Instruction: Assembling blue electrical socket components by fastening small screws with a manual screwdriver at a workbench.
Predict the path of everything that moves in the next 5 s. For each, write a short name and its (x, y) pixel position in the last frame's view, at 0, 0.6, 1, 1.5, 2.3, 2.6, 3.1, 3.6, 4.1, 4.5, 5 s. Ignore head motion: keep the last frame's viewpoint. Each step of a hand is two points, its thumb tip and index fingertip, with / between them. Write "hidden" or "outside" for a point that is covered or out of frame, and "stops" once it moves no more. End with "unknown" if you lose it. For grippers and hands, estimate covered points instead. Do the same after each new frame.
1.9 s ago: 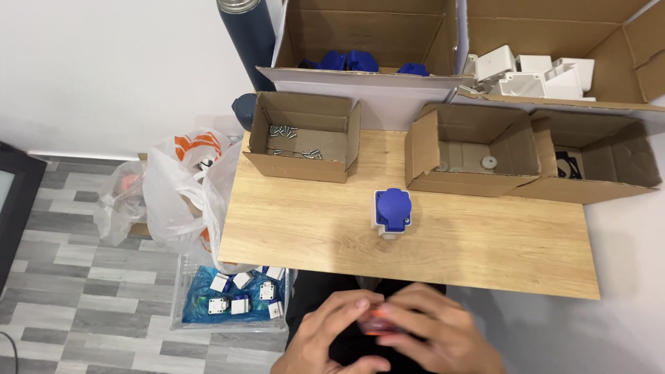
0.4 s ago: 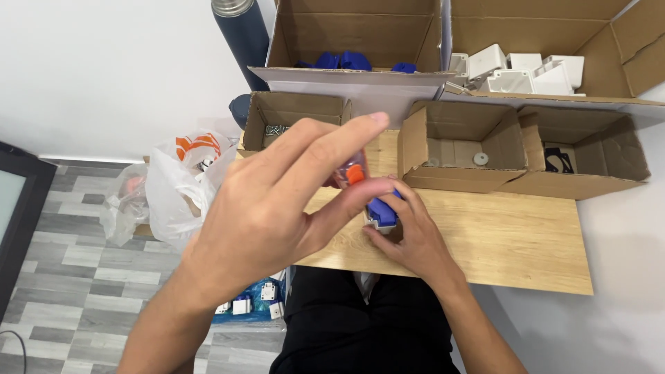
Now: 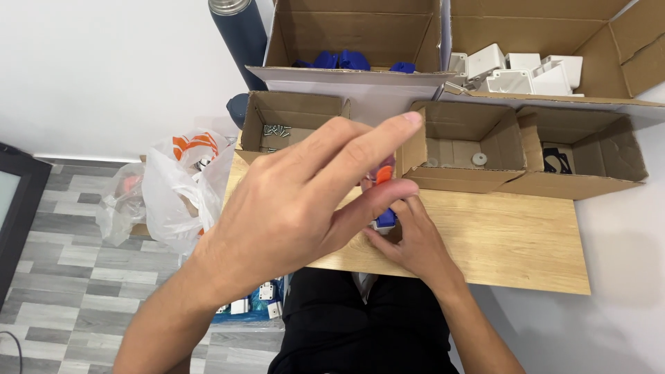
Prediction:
orange-handled screwdriver: (380, 175) (376, 162) (369, 187) hidden hidden hidden hidden hidden hidden hidden hidden
left hand: (412, 185)/(408, 120) (423, 179)/(358, 139) (349, 170)/(358, 180) (406, 146)/(369, 137) (419, 179)/(390, 160) (375, 244)/(392, 215) (355, 192)/(393, 193) (399, 164)/(395, 151) (386, 193)/(409, 155) (432, 190)/(410, 148) (410, 197)/(437, 164)
right hand: (365, 231)/(378, 200) (367, 231)/(380, 197) (366, 232)/(380, 192) (365, 233)/(379, 196) (370, 236)/(385, 208) (373, 235)/(381, 195) (369, 234)/(382, 199) (366, 234)/(381, 197) (369, 236)/(379, 202) (369, 236)/(380, 207) (367, 235)/(381, 214)

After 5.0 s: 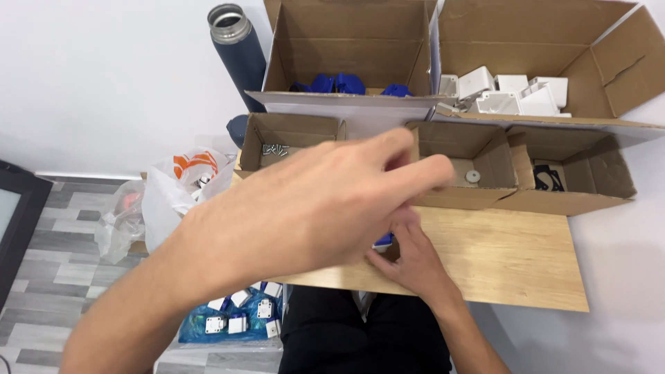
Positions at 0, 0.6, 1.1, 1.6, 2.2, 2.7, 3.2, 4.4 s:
orange-handled screwdriver: hidden (397, 199) (389, 181) (254, 110) (249, 116) (250, 116) (218, 123) (291, 253)
blue and white electrical socket: (383, 240) (376, 228) (379, 234) (379, 221) stops
small silver screw: hidden hidden hidden hidden hidden (304, 110) (302, 107) (399, 245)
left hand: (407, 216)/(431, 185) (405, 207)/(410, 158) (386, 196)/(423, 142) (278, 125)/(259, 83) (261, 125)/(226, 97) (260, 125)/(221, 101) (227, 127)/(162, 107) (279, 250)/(219, 242)
right hand: (368, 252)/(380, 230) (371, 245)/(381, 232) (365, 249)/(379, 213) (366, 243)/(376, 209) (363, 240)/(373, 205) (362, 239)/(371, 203) (362, 240)/(373, 206) (388, 256)/(402, 241)

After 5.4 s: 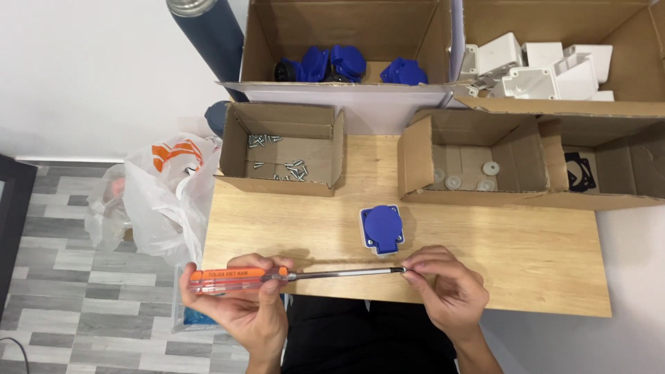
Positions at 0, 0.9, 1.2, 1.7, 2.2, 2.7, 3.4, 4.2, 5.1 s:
orange-handled screwdriver: (283, 275) (216, 291) (243, 286) (335, 251) (369, 232) (374, 201) hidden hidden hidden
blue and white electrical socket: (381, 229) (386, 244) (385, 240) (386, 243) (386, 244) (387, 244) (397, 257) (393, 252) (405, 260)
small silver screw: (404, 270) (352, 248) hidden hidden hidden hidden hidden hidden hidden
left hand: (272, 276)/(197, 271) (238, 286)/(76, 326) (303, 283)/(144, 305) (376, 288)/(353, 222) (375, 228)/(346, 216) (411, 228)/(373, 186) (463, 238)/(376, 204) (329, 192)/(354, 207) (345, 254)/(385, 260)
right hand: (405, 274)/(416, 270) (378, 272)/(381, 226) (380, 269)/(381, 227) (380, 274)/(382, 228) (382, 271)/(382, 228) (383, 272)/(385, 230) (385, 273)/(385, 241) (385, 273)/(387, 237) (383, 276)/(400, 256)

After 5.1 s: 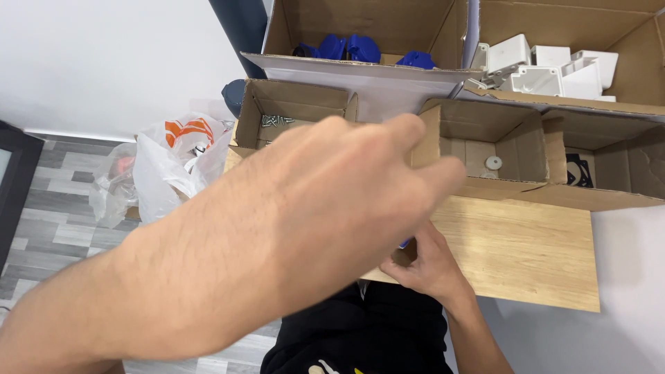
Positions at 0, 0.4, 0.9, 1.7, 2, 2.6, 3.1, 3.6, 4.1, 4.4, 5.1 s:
orange-handled screwdriver: hidden hidden (428, 168) (414, 200) (407, 192) (390, 181) (377, 185) (383, 184) (387, 180) (385, 182) (391, 193)
blue and white electrical socket: (403, 243) (403, 243) (394, 234) (378, 219) (393, 232) (388, 228) (389, 227) (394, 229) (387, 228) (390, 230) (392, 233)
left hand: (356, 204)/(393, 210) (381, 247)/(431, 209) (363, 207)/(431, 201) (456, 255)/(441, 184) (420, 208)/(452, 159) (402, 186)/(427, 126) (413, 204)/(413, 132) (397, 209)/(414, 136) (375, 191)/(416, 131) (414, 206)/(408, 124) (390, 199)/(412, 137)
right hand: (382, 256)/(399, 237) (380, 253)/(395, 236) (379, 254)/(398, 241) (385, 251)/(386, 218) (381, 249)/(390, 209) (380, 246)/(383, 207) (381, 246)/(387, 206) (379, 247)/(376, 206) (380, 245)/(384, 205) (380, 246)/(387, 207) (384, 248)/(387, 211)

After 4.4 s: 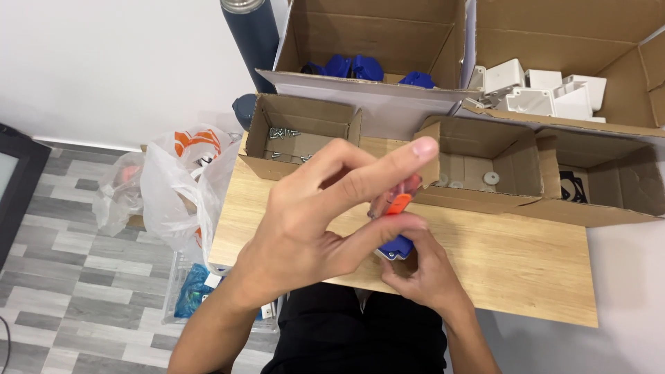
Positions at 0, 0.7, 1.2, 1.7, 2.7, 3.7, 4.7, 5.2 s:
orange-handled screwdriver: (396, 202) (402, 211) (403, 208) (388, 202) (388, 204) (402, 231) (375, 242) (345, 238)
left hand: (422, 224)/(419, 151) (400, 217)/(422, 162) (410, 223)/(420, 164) (413, 232)/(412, 161) (384, 218)/(412, 163) (399, 247)/(418, 223) (366, 246)/(373, 233) (367, 254)/(381, 245)

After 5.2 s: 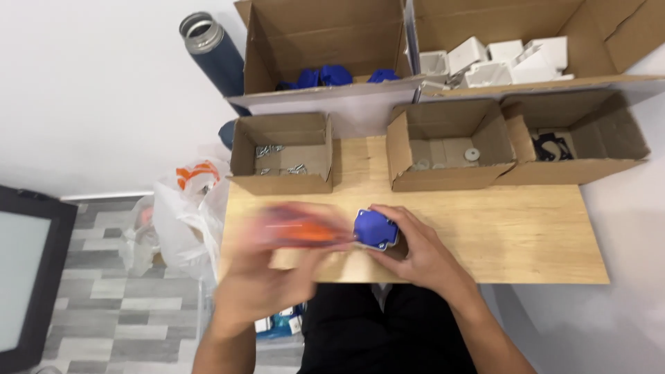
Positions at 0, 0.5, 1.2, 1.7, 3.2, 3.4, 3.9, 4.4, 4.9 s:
orange-handled screwdriver: (306, 230) (249, 237) (327, 238) (329, 233) (322, 237) stops
blue and white electrical socket: (375, 230) (377, 232) (379, 246) (373, 240) (381, 234) (376, 226) (373, 234) (317, 272) (158, 324)
left hand: (334, 242)/(345, 231) (266, 231)/(178, 257) (327, 254)/(292, 261) (332, 256)/(305, 251) (369, 253)/(361, 206) (368, 252)/(356, 207) (353, 251)/(350, 205) (324, 304)/(296, 245) (149, 329)/(151, 313)
right hand: (368, 253)/(371, 206) (371, 255)/(374, 212) (372, 268)/(393, 237) (376, 254)/(383, 234) (392, 250)/(387, 232) (390, 253)/(393, 204) (387, 262)/(392, 214) (391, 291)/(396, 223) (388, 270)/(382, 229)

